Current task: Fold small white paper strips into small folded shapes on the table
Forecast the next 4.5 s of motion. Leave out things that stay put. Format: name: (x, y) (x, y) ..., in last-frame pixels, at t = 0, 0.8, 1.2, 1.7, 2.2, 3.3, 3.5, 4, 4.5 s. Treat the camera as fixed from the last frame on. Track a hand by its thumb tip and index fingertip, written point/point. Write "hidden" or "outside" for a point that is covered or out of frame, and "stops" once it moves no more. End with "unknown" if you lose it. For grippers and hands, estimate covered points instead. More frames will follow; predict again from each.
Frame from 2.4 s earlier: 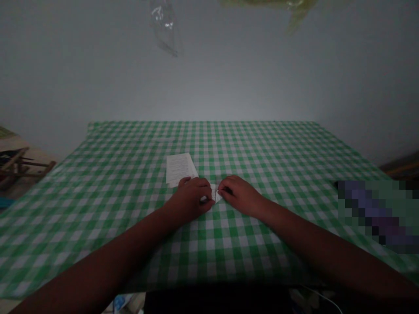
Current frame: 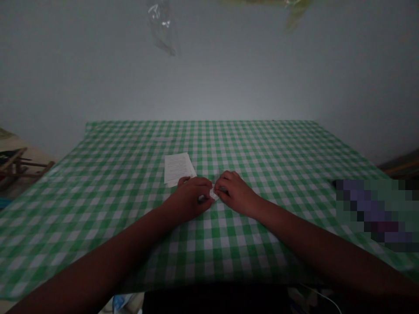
left hand: (211, 201)/(208, 203) (212, 202)/(218, 195) (209, 201)/(220, 195) (211, 197)/(218, 194) (211, 199)/(217, 193) stops
right hand: (217, 191)/(215, 193) (215, 190)/(219, 190) (216, 191)/(219, 191) (217, 190)/(218, 190) (216, 190)/(218, 189) (217, 199)/(219, 192) (217, 199)/(219, 190) (225, 192)/(228, 178) (230, 189)/(221, 188)

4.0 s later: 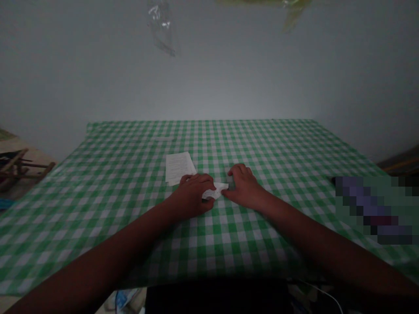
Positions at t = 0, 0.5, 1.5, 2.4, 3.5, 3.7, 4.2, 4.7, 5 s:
left hand: (211, 201)/(217, 192) (215, 198)/(217, 190) (211, 201)/(216, 191) (209, 194)/(211, 192) (209, 191)/(210, 185) (210, 191)/(212, 186) (209, 193)/(212, 189) stops
right hand: (225, 190)/(228, 176) (230, 187)/(221, 186) (226, 201)/(224, 210) (230, 196)/(216, 195) (231, 201)/(215, 198) (227, 204)/(213, 199) (228, 202)/(213, 192) stops

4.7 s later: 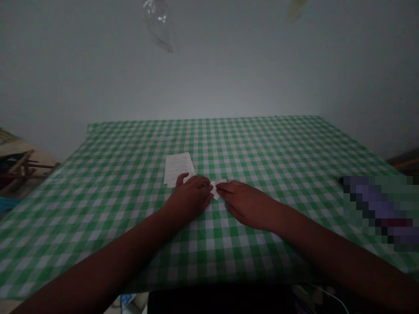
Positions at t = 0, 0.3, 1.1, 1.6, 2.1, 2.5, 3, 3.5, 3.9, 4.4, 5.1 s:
right hand: (228, 204)/(215, 192) (229, 203)/(215, 193) (228, 199)/(213, 195) (229, 202)/(213, 200) (231, 199)/(214, 199) (232, 202)/(215, 202) (229, 202)/(217, 203) (231, 199)/(214, 199) (230, 202)/(214, 203) (232, 201)/(217, 203) (232, 202)/(218, 205)

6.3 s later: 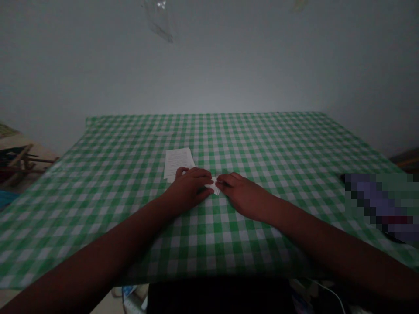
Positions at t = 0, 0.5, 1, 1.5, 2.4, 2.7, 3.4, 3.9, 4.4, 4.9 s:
right hand: (229, 193)/(214, 187) (228, 194)/(214, 185) (229, 194)/(215, 187) (218, 190)/(214, 192) (220, 188)/(215, 190) (220, 192)/(216, 190) (219, 190)/(216, 188) (220, 189)/(216, 187) (222, 188)/(217, 180) (229, 176)/(230, 167)

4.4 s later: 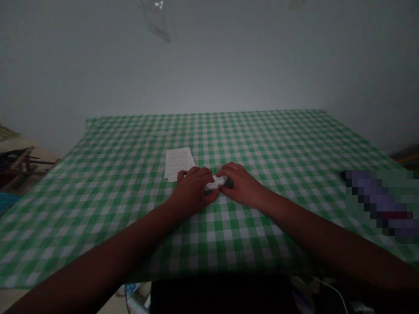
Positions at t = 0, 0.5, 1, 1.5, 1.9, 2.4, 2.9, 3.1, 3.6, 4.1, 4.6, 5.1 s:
right hand: (222, 186)/(218, 179) (229, 174)/(230, 166) (228, 189)/(219, 188) (226, 189)/(218, 184) (231, 194)/(218, 192) (243, 180)/(228, 176) (238, 185)/(225, 182) (240, 181)/(228, 177) (228, 194)/(218, 191) (227, 197)/(217, 195) stops

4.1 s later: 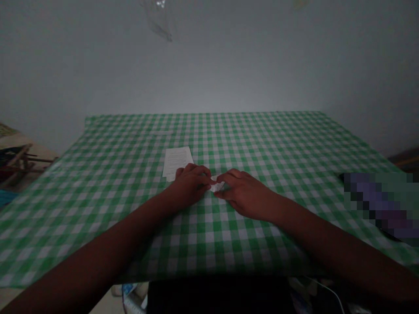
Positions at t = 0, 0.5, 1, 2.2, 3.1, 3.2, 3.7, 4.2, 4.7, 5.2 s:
left hand: (209, 187)/(216, 185) (191, 185)/(215, 186) (196, 188)/(215, 187) (210, 188)/(214, 187) (204, 188)/(213, 190) (204, 188)/(213, 190) (205, 190)/(213, 187) (211, 197)/(218, 186) (212, 198)/(215, 188) (213, 190)/(216, 190)
right hand: (226, 198)/(216, 195) (227, 198)/(215, 197) (227, 199)/(214, 196) (227, 185)/(216, 176) (220, 187)/(213, 177) (219, 189)/(212, 181) (220, 195)/(220, 191) (220, 198)/(218, 187) (224, 197)/(218, 187) (222, 188)/(220, 190)

